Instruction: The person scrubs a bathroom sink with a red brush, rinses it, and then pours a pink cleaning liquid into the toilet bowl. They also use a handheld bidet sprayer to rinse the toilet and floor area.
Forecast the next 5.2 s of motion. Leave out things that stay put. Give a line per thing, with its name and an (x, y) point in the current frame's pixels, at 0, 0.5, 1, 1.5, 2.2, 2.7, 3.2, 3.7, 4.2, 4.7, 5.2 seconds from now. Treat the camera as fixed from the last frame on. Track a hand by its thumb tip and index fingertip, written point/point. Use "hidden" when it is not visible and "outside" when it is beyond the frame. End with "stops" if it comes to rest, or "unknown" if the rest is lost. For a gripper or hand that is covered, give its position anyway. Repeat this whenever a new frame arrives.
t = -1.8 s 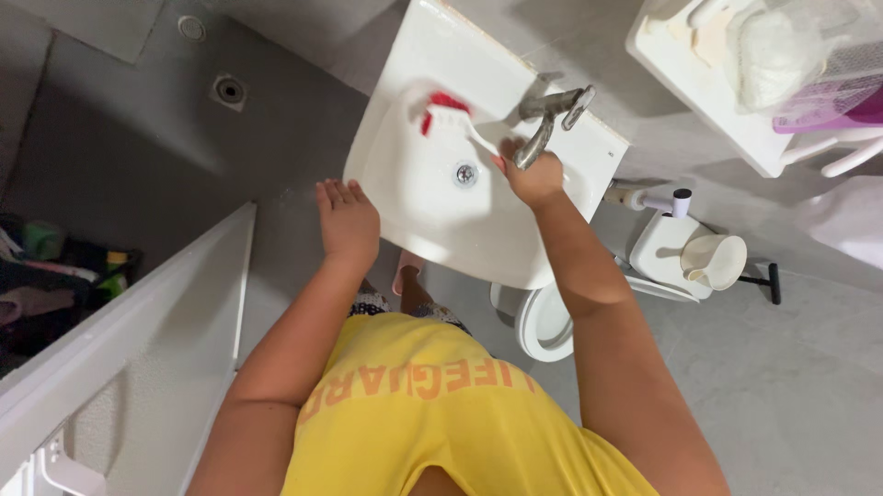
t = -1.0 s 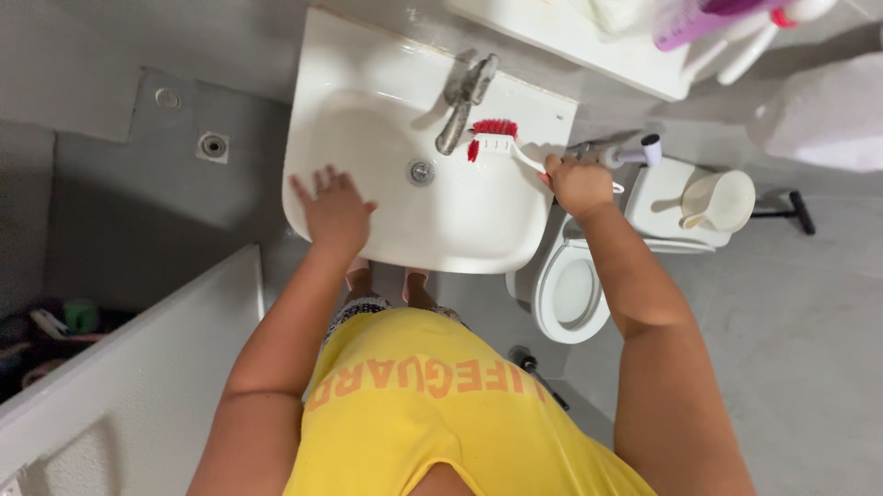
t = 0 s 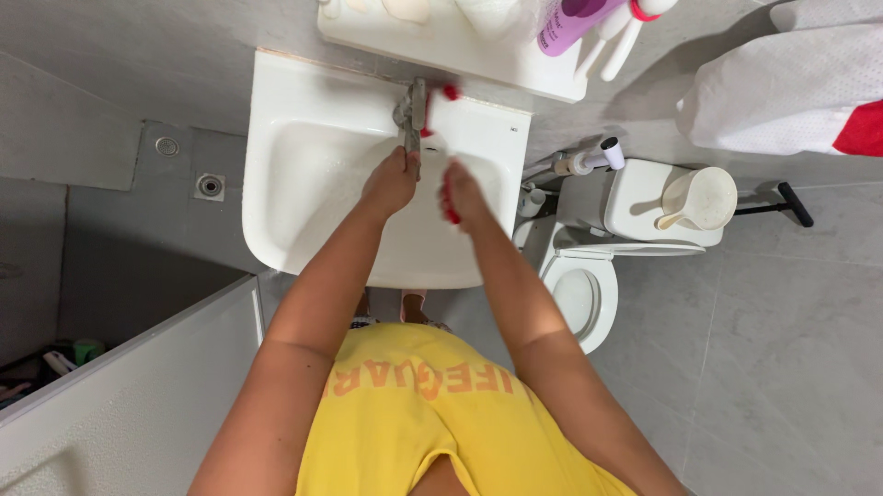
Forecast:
red and white scrub brush: (444, 149) (422, 164) (440, 160) (428, 160) (446, 185) (445, 185) (449, 171) (440, 205) (440, 131) (450, 166) (491, 254)
left hand: (415, 152)/(411, 168) (411, 149)/(409, 168) (415, 144)/(412, 164) (415, 141)/(413, 157) (409, 161)/(416, 156) (412, 167)/(420, 155) (417, 168)/(424, 158) (413, 165)/(419, 153) (422, 175)/(421, 162) (413, 172)/(406, 162) (458, 141)/(452, 100)
right hand: (459, 162)/(449, 177) (427, 179)/(417, 197) (447, 167)/(434, 190) (442, 165)/(432, 189) (451, 211)/(462, 212) (454, 207)/(471, 205) (456, 198)/(473, 194) (448, 228)/(464, 219) (449, 160)/(473, 160) (462, 196)/(479, 195) (486, 272)/(496, 267)

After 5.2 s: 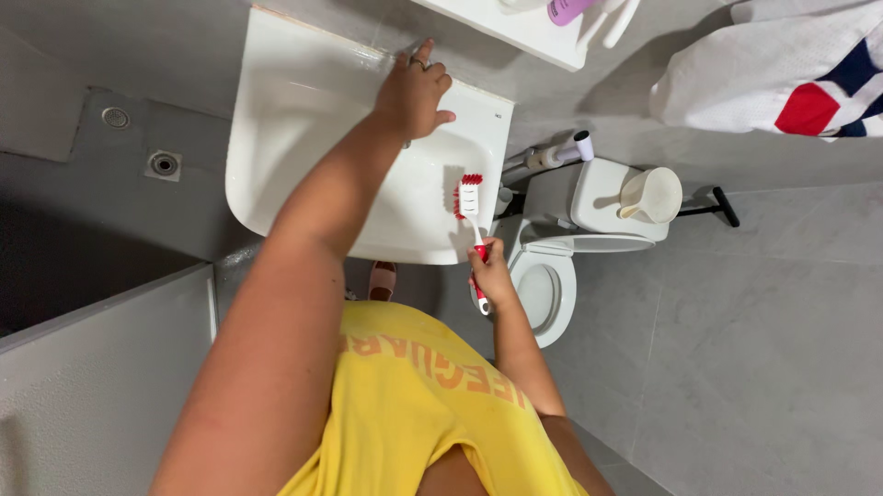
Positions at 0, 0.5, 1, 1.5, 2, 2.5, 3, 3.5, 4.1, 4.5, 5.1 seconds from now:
red and white scrub brush: (476, 231) (450, 211) (432, 209) (412, 183) (380, 181) (416, 231) (442, 233) (499, 224) (504, 207) (489, 203) (461, 209)
left hand: (453, 118)/(448, 79) (312, 129)/(315, 125) (224, 247)/(221, 240) (283, 242)/(231, 208) (288, 242)/(237, 206) (281, 236)/(237, 200) (274, 236)/(233, 200) (356, 258)/(347, 231) (454, 268)/(446, 246) (466, 256)/(460, 228) (468, 248)/(457, 229)
right hand: (471, 248)/(479, 245) (459, 228)/(452, 205) (444, 215)/(429, 198) (425, 200)/(416, 176) (394, 196)/(385, 175) (419, 242)/(404, 223) (442, 246)/(436, 221) (502, 242)/(499, 222) (507, 222)/(503, 205) (496, 216)/(484, 202) (466, 220)/(453, 207)

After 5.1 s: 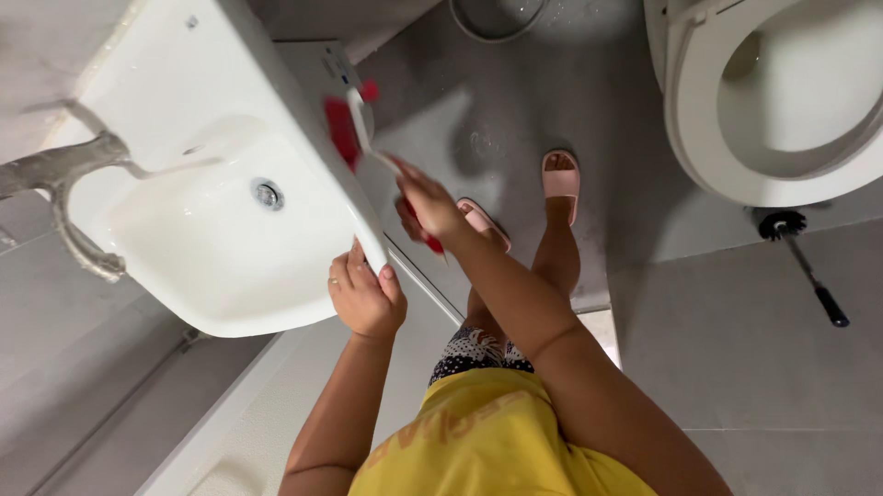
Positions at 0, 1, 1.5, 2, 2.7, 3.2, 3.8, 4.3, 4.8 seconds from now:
red and white scrub brush: (386, 163) (337, 69) (391, 166) outside outside (794, 95) (328, 239) (403, 303) (406, 308)
left hand: (385, 264)/(358, 237) (392, 263)/(360, 239) (395, 261)/(359, 236) (397, 262)/(361, 240) (400, 255)/(365, 236) (394, 264)/(356, 238) (386, 279)/(358, 254) (373, 329)/(333, 308) (438, 316)/(468, 302)
right hand: (398, 179)/(378, 162) (364, 120)/(351, 89) (400, 195)/(393, 148) outside outside (736, 113)/outside (393, 281)/(340, 255) (445, 326)/(397, 294) (440, 372)/(401, 339)

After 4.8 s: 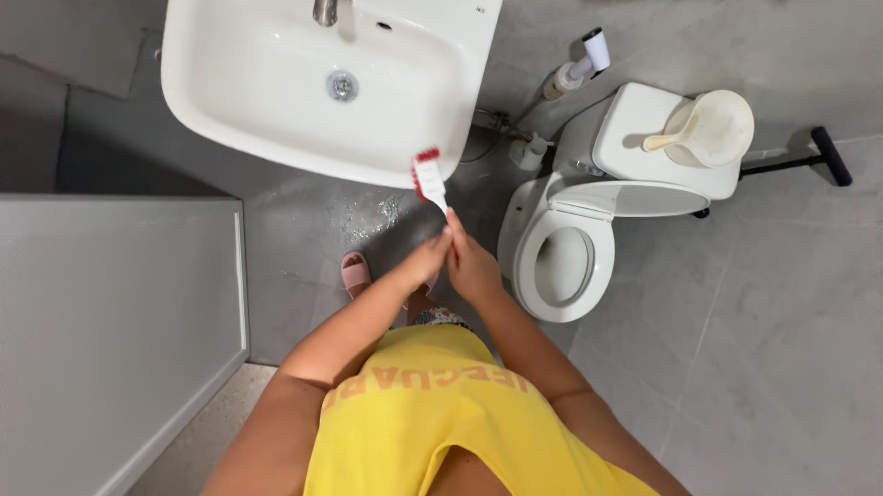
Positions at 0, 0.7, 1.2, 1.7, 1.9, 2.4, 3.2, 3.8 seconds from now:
red and white scrub brush: (443, 207) (337, 202) (285, 207) (332, 207) (222, 184) (203, 173) outside (226, 31)
left hand: (448, 227)/(457, 235) (338, 213)/(329, 217) (294, 224)/(289, 236) (327, 222)/(317, 223) (228, 198)/(222, 209) (199, 188)/(187, 188) outside/(178, 21) (212, 20)/(230, 49)
right hand: (450, 249)/(452, 212) (468, 284)/(459, 253) (467, 276)/(454, 248) (441, 274)/(425, 253) (429, 269)/(415, 246) (297, 250)/(283, 224) (292, 198)/(282, 176) (247, 172)/(247, 153)

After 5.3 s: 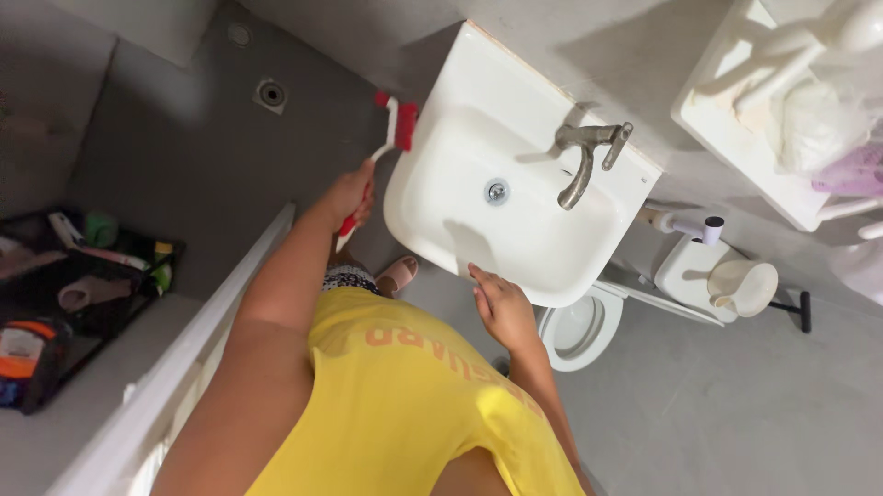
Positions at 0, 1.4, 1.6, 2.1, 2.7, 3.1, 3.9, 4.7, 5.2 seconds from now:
red and white scrub brush: (377, 157) (410, 263) (387, 273) (435, 272) (425, 278) (442, 291) (484, 312) (571, 326) (559, 327)
left hand: (368, 164)/(366, 197) (331, 302)/(344, 289) (331, 300)/(347, 291) (326, 312)/(342, 304) (368, 316)/(379, 312) (381, 310)/(390, 307) (409, 316)/(411, 311) (473, 330)/(469, 321) (464, 305)/(456, 296)
right hand: (477, 290)/(471, 268) (425, 301)/(436, 297) (406, 305)/(416, 299) (448, 307)/(460, 303) (457, 321)/(467, 319) (460, 327)/(468, 321) (501, 347)/(513, 346) (571, 360)/(566, 351) (561, 349)/(561, 351)

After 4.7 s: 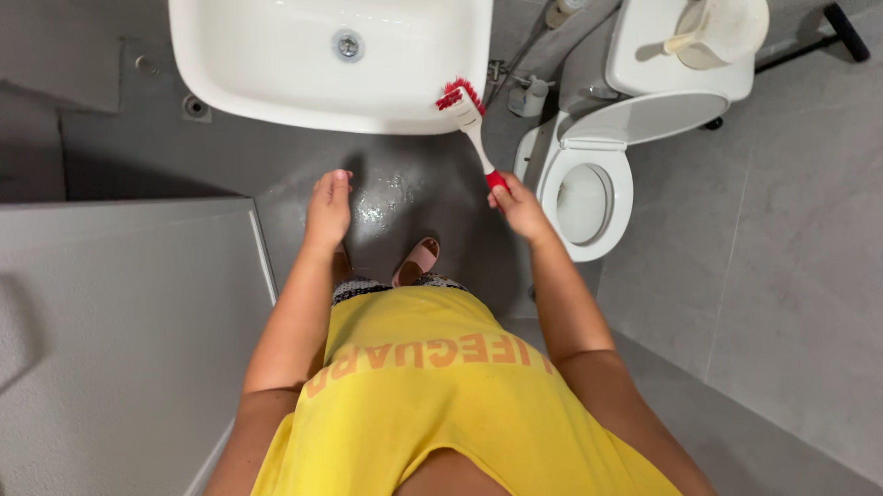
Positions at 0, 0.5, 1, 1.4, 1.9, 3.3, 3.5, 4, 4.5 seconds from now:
red and white scrub brush: (480, 146) (475, 159) (443, 191) (469, 172) (472, 111) (635, 36) (503, 36) (515, 4) (456, 74)
left hand: (340, 175)/(348, 177) (308, 146)/(312, 149) (370, 131)/(365, 120) (394, 137)/(391, 122) (416, 145)/(413, 122) (475, 132)/(466, 112) (456, 137)/(448, 116) (433, 153)/(426, 129) (415, 150)/(407, 123)
right hand: (497, 185)/(495, 183) (484, 179)/(496, 189) (456, 207)/(473, 218) (478, 201)/(479, 214) (480, 140)/(488, 146) (641, 65)/(635, 74) (524, 71)/(529, 38) (537, 39)/(530, 2) (476, 78)/(448, 69)

